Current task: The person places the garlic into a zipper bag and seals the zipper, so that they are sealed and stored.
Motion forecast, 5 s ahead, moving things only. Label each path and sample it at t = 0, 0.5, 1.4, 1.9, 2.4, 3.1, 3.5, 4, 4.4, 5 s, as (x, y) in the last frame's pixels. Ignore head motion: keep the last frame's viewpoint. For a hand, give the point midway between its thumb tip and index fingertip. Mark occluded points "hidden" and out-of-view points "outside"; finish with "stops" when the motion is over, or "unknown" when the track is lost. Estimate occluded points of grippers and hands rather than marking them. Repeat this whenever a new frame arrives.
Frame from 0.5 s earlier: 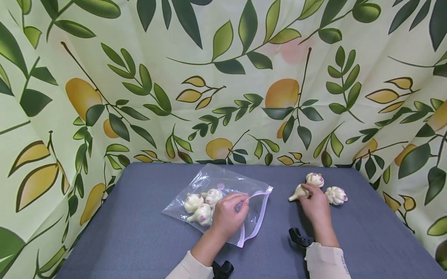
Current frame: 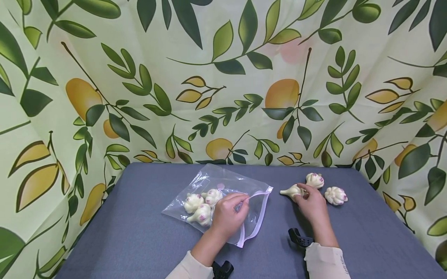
white garlic bulb: (294, 192) (291, 194) (288, 195) (288, 195) (290, 192) (295, 180) (295, 178) (287, 184) (282, 189) (275, 197)
right hand: (301, 192) (298, 192) (293, 194) (291, 196) (292, 192) (300, 180) (298, 179) (291, 184) (285, 189) (279, 198)

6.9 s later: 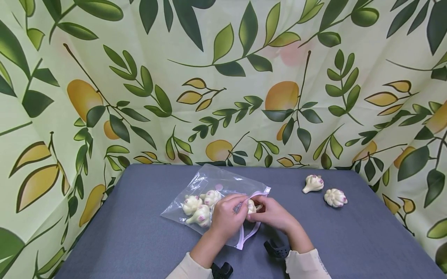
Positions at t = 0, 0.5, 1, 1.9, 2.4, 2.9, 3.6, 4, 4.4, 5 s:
white garlic bulb: (251, 207) (249, 208) hidden hidden hidden (212, 205) stops

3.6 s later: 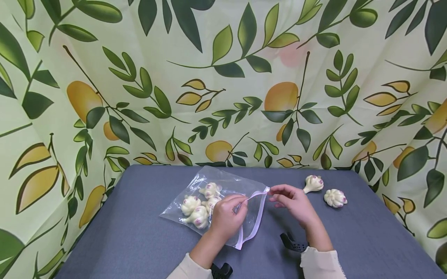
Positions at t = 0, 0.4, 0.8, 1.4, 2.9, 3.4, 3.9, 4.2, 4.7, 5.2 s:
white garlic bulb: (335, 198) (335, 198) (332, 197) (330, 199) (300, 200) (305, 197) stops
right hand: (275, 194) (311, 186) (334, 193) (335, 197) (299, 192) (304, 192) (305, 190) (300, 190) (301, 189) (304, 190)

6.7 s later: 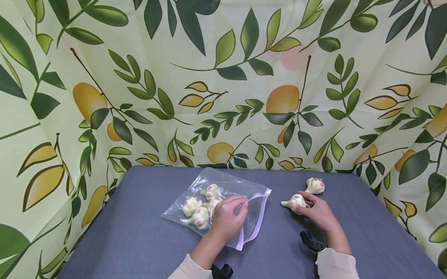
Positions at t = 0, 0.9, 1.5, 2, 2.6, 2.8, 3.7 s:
white garlic bulb: (297, 203) (294, 194) (282, 203) (263, 214) (250, 214) hidden hidden
right hand: (299, 202) (298, 192) (285, 202) (265, 213) (245, 219) (244, 218) (241, 213)

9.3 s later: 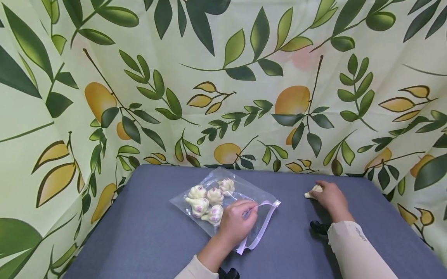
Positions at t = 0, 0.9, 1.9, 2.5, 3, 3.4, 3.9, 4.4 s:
white garlic bulb: (316, 191) (309, 210) (306, 211) (299, 210) (291, 217) (280, 222) (265, 226) (262, 223)
right hand: (320, 189) (306, 208) (301, 203) (301, 205) (292, 212) (281, 220) (266, 225) (259, 222)

